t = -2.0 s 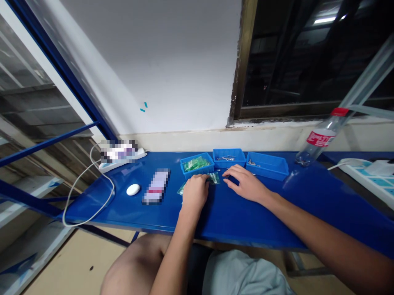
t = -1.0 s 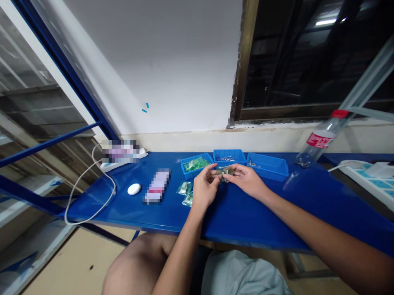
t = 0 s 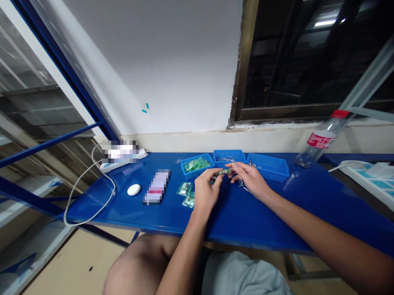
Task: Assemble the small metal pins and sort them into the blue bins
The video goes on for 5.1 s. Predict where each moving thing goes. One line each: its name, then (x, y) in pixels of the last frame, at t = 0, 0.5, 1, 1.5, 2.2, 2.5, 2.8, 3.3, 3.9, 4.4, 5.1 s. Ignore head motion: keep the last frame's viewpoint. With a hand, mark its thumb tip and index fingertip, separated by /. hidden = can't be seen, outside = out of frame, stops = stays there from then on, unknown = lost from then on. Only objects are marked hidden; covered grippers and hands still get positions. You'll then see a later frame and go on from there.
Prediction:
left hand: (222, 176)/(226, 171) (224, 174)/(220, 170) (221, 173)/(222, 168) (224, 174)/(221, 169) (223, 174)/(220, 165) (226, 175)/(223, 167) (229, 177)/(227, 168) (222, 176)/(220, 168) (229, 177)/(226, 166) (225, 175)/(220, 166) (195, 164)/(198, 157)
right hand: (232, 167)/(225, 166) (229, 172)/(228, 170) (227, 175)/(226, 169) (229, 172)/(229, 169) (227, 175)/(226, 167) (230, 171)/(232, 169) (227, 180)/(225, 170) (227, 176)/(227, 165) (227, 183)/(223, 171) (227, 175)/(227, 173) (227, 174)/(225, 172)

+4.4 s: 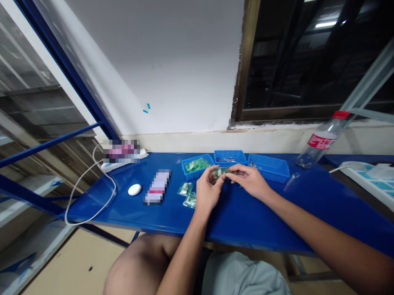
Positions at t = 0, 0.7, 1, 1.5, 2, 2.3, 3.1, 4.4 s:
small green plastic packet: hidden (214, 180) (214, 180) (214, 180) hidden hidden (221, 174) (218, 175)
left hand: (225, 175)/(221, 167) (195, 164)/(199, 157) (198, 169)/(199, 166) (205, 170)/(204, 161) (225, 179)/(229, 178) (224, 177)/(227, 176) (223, 178)/(221, 167) (227, 179)/(224, 169)
right hand: (228, 176)/(227, 173) (228, 175)/(226, 173) (226, 180)/(223, 180) (220, 194)/(213, 185) (227, 186)/(226, 189) (228, 182)/(224, 181) (227, 178)/(226, 172) (225, 183)/(223, 174)

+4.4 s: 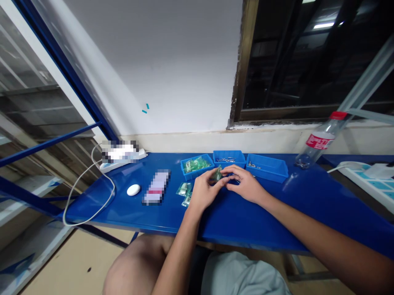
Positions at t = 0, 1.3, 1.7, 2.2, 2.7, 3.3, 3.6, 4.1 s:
small green plastic packet: (217, 175) (223, 173) (221, 173) (220, 173) (229, 170) hidden hidden hidden
left hand: (226, 180)/(222, 169) (222, 178)/(221, 168) (227, 179)/(222, 169) (220, 177)/(220, 167) (218, 178)/(218, 170) (201, 161)/(205, 159) (213, 165)/(210, 167) (222, 166)/(223, 162)
right hand: (224, 183)/(221, 175) (226, 177)/(224, 171) (225, 182)/(223, 171) (226, 177)/(225, 169) (228, 172)/(227, 169) (226, 175)/(223, 169) (224, 176)/(222, 172) (227, 179)/(221, 178)

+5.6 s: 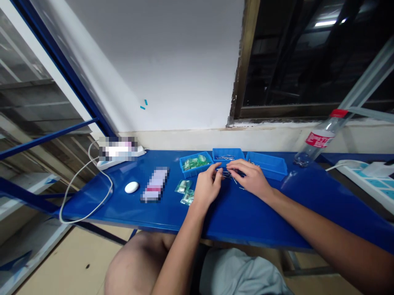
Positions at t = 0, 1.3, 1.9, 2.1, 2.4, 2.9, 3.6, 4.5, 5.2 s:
small metal pin: hidden (227, 171) (223, 173) (226, 175) (224, 171) (225, 170) (234, 161) hidden hidden
left hand: (223, 170)/(224, 165) (227, 172)/(222, 166) (224, 176)/(222, 162) (227, 179)/(227, 165) (226, 172)/(220, 159) (223, 171)/(220, 160) (223, 182)/(230, 181) (216, 181)/(224, 182) (221, 175)/(225, 167)
right hand: (231, 171)/(225, 170) (231, 174)/(226, 166) (227, 176)/(227, 176) (229, 176)/(230, 178) (229, 174)/(227, 178) (227, 171)/(227, 172) (234, 158)/(232, 166) (227, 176)/(224, 176) (229, 174)/(224, 167)

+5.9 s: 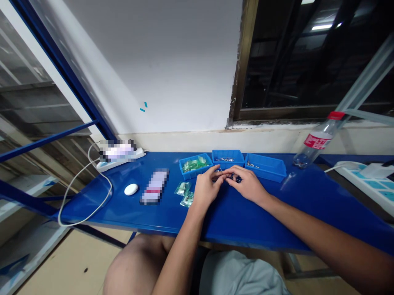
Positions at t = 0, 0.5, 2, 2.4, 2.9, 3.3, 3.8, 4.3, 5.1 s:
small metal pin: (224, 175) (223, 178) (230, 162) hidden hidden hidden hidden hidden hidden
left hand: (224, 177)/(223, 165) (223, 182)/(225, 168) (216, 182)/(221, 175) (215, 178)/(224, 174) (223, 178)/(223, 168) (227, 176)/(226, 168) (223, 180)/(222, 164) (221, 175)/(219, 160) (222, 179)/(221, 163)
right hand: (227, 178)/(222, 174) (227, 179)/(226, 180) (229, 163)/(230, 171) (226, 174)/(226, 176) (228, 181)/(224, 178) (229, 179)/(225, 178) (226, 176)/(225, 173) (229, 179)/(219, 167) (226, 178)/(224, 178)

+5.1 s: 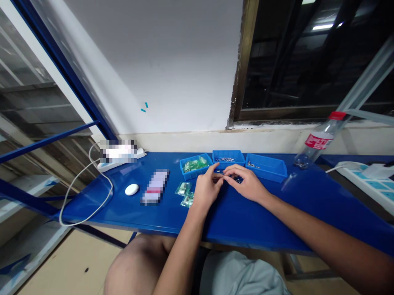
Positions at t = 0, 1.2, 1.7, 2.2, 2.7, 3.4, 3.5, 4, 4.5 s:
left hand: (223, 180)/(222, 164) (221, 171)/(219, 163) (220, 170)/(220, 164) (221, 171)/(221, 166) (221, 171)/(222, 167) (222, 172)/(223, 168) (222, 173)/(223, 167) (222, 171)/(227, 169) (223, 175)/(220, 173)
right hand: (226, 178)/(225, 179) (228, 166)/(227, 171) (221, 188)/(214, 187) (226, 184)/(216, 186) (230, 181)/(222, 181) (230, 176)/(220, 173) (231, 175)/(220, 172) (231, 178)/(223, 176) (229, 179)/(222, 176)

